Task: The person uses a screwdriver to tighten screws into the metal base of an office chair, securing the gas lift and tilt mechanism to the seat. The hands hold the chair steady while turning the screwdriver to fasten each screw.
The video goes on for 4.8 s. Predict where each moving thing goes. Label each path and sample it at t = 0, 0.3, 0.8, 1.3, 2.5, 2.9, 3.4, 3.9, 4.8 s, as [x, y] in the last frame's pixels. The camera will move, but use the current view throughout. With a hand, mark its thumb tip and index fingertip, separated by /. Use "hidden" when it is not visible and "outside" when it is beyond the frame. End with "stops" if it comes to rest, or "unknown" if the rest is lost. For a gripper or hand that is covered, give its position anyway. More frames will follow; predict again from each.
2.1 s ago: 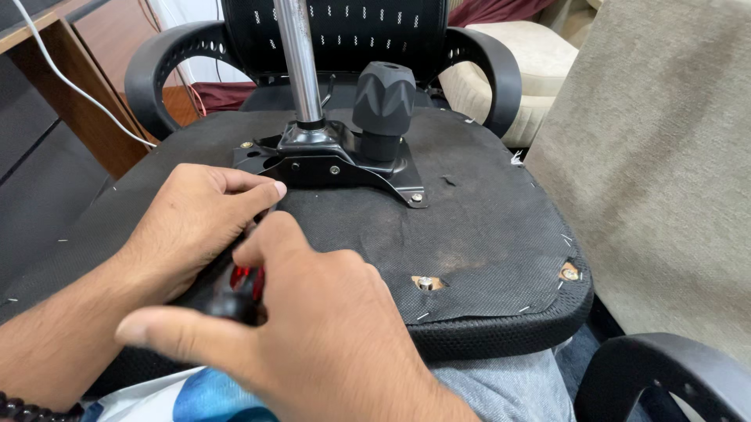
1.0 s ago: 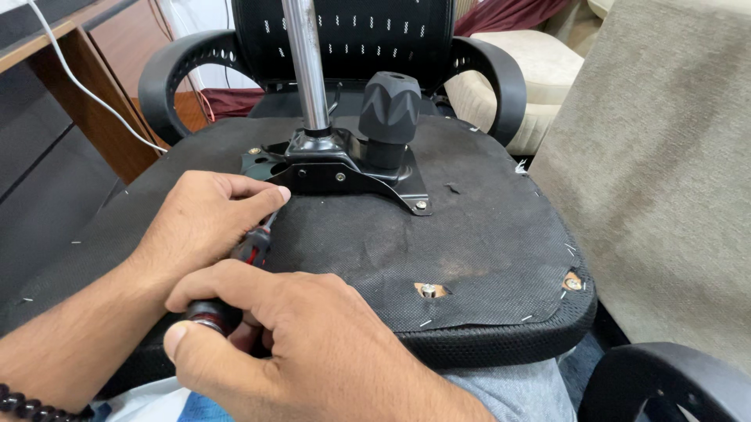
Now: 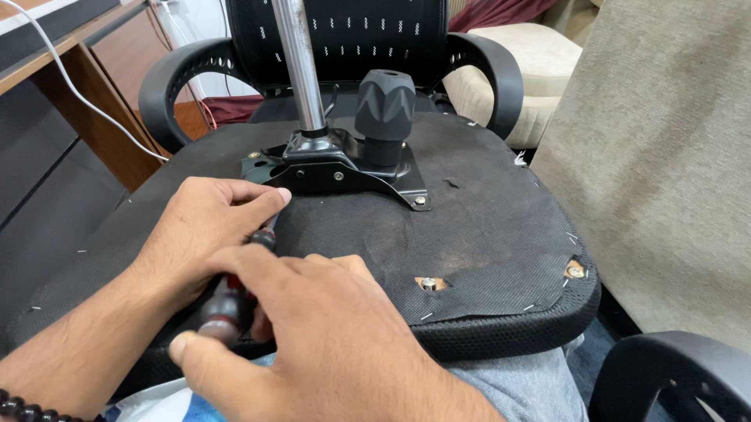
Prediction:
black and red screwdriver: [239, 285] [237, 278] [265, 274] [285, 253] [284, 225] [285, 257] [242, 291] [234, 292] [230, 295]
left hand: [286, 193]/[281, 210] [285, 192]/[280, 209] [287, 192]/[283, 214] [267, 200]/[273, 206] [282, 205]/[279, 236] [281, 191]/[274, 227] [289, 196]/[275, 215] [286, 198]/[275, 211] [285, 198]/[277, 207]
right hand: [201, 354]/[230, 286] [163, 338]/[251, 277] [237, 316]/[272, 291] [274, 293]/[312, 296] [258, 285]/[305, 268] [275, 237]/[264, 253] [210, 262]/[212, 295] [218, 272]/[254, 310] [214, 272]/[237, 311]

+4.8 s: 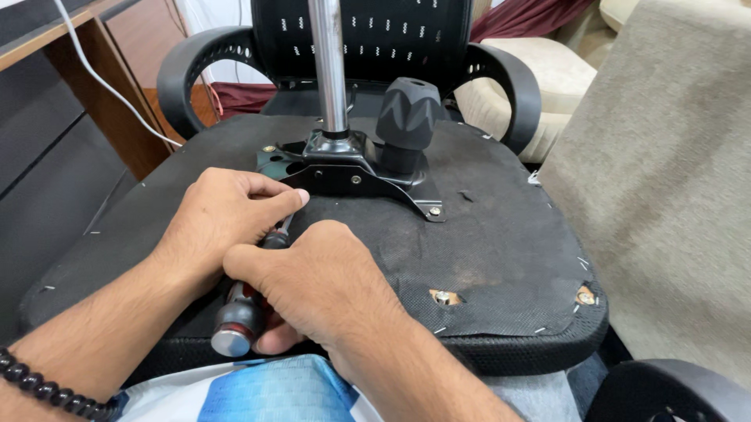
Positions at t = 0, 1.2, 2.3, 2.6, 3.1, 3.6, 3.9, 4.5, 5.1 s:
black and red screwdriver: [251, 293] [250, 285] [228, 282] [241, 262] [212, 252] [210, 278] [213, 293] [221, 303] [216, 302]
right hand: [237, 268]/[257, 309] [260, 249]/[246, 278] [189, 336]/[194, 275] [191, 358]/[199, 270] [139, 306]/[207, 236] [216, 312]/[180, 264] [229, 323]/[215, 270] [229, 320]/[182, 286] [236, 330]/[185, 299]

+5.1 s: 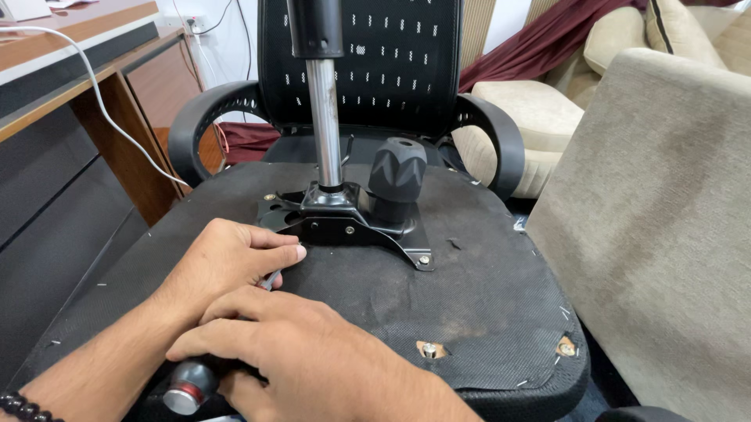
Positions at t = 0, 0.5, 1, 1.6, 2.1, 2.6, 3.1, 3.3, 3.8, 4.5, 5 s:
black and red screwdriver: [214, 358] [223, 350] [214, 355] [221, 351] [219, 352] [215, 360] [216, 351] [221, 348] [221, 361] [221, 357] [227, 341]
left hand: [302, 250]/[297, 252] [296, 254]/[294, 257] [303, 253]/[295, 257] [301, 245]/[301, 255] [303, 249]/[294, 250] [306, 252]/[301, 252] [303, 245]/[298, 254] [302, 246]/[297, 262] [303, 242]/[288, 276] [296, 249]/[284, 281] [292, 249]/[280, 278]
right hand: [232, 385]/[185, 356] [231, 369]/[211, 344] [229, 381]/[176, 341] [230, 374]/[186, 337] [238, 371]/[209, 340] [235, 387]/[186, 355] [216, 376]/[210, 338] [227, 367]/[213, 318] [224, 384]/[198, 348] [237, 383]/[190, 355] [231, 378]/[220, 341]

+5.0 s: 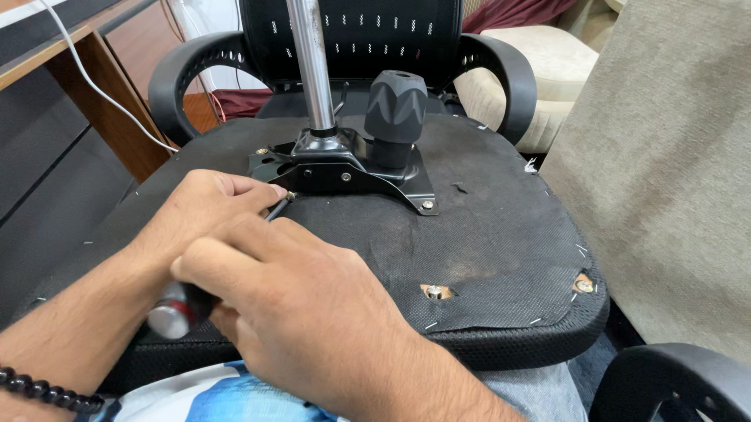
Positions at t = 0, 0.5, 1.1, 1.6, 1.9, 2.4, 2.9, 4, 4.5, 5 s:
black and red screwdriver: [205, 284] [211, 300] [297, 265] [317, 245] [337, 232] [289, 111] [221, 142] [329, 135] [332, 138] [337, 137]
left hand: [282, 202]/[272, 233] [284, 196]/[277, 232] [281, 198]/[279, 227] [238, 163]/[249, 168] [222, 167]/[225, 154] [248, 189]/[243, 157] [263, 197]/[259, 203] [274, 194]/[273, 184] stops
right hand: [214, 322]/[196, 281] [220, 340]/[190, 308] [257, 263]/[279, 231] [313, 285]/[319, 244] [323, 237]/[353, 210] [261, 126]/[307, 75] [204, 169]/[205, 90] [319, 127]/[328, 148] [322, 130]/[335, 146] [324, 133]/[335, 147]

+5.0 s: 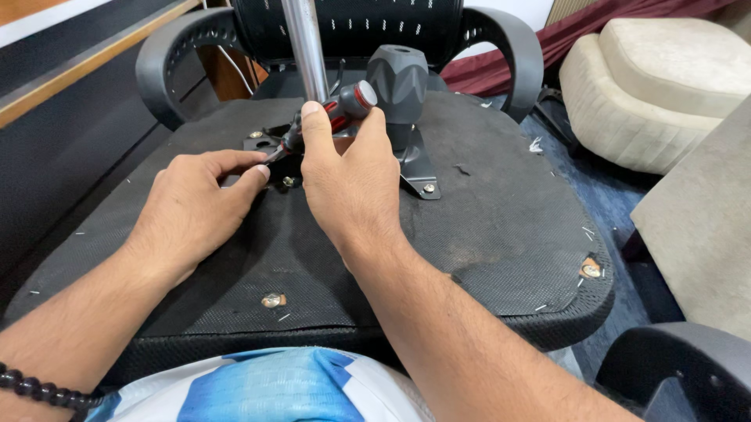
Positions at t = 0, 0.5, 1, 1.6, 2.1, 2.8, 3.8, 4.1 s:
black and red screwdriver: [326, 117] [328, 119] [194, 178] [235, 161] [274, 113] [299, 125] [273, 111] [262, 113]
left hand: [262, 179]/[264, 171] [262, 178]/[262, 170] [204, 145]/[225, 152] [261, 181]/[253, 192] [255, 179]/[254, 184] [269, 175]/[264, 175] [268, 176]/[259, 178] [266, 177]/[258, 180]
right hand: [313, 113]/[325, 128] [313, 110]/[327, 126] [188, 195]/[173, 134] [179, 172]/[219, 140] [235, 126]/[261, 99] [250, 124]/[295, 85] [256, 130]/[273, 59] [240, 127]/[258, 60]

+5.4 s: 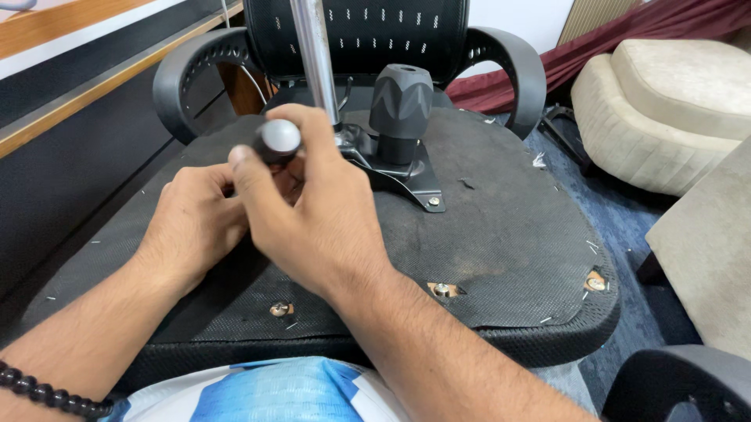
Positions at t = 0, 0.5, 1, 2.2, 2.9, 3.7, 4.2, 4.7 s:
black and red screwdriver: [276, 145] [254, 144] [233, 160] [277, 152] [268, 153] [278, 157] [269, 167] [280, 157]
left hand: [270, 193]/[266, 202] [267, 188]/[259, 214] [258, 192]/[260, 205] [270, 192]/[261, 209] [267, 194]/[259, 206] [274, 193]/[262, 207] [265, 192]/[247, 215] [264, 192]/[250, 212]
right hand: [241, 158]/[274, 127] [219, 153]/[251, 118] [210, 187]/[230, 132] [232, 155]/[268, 136] [224, 153]/[278, 150] [225, 153]/[278, 139] [206, 163]/[264, 153] [227, 154]/[288, 161]

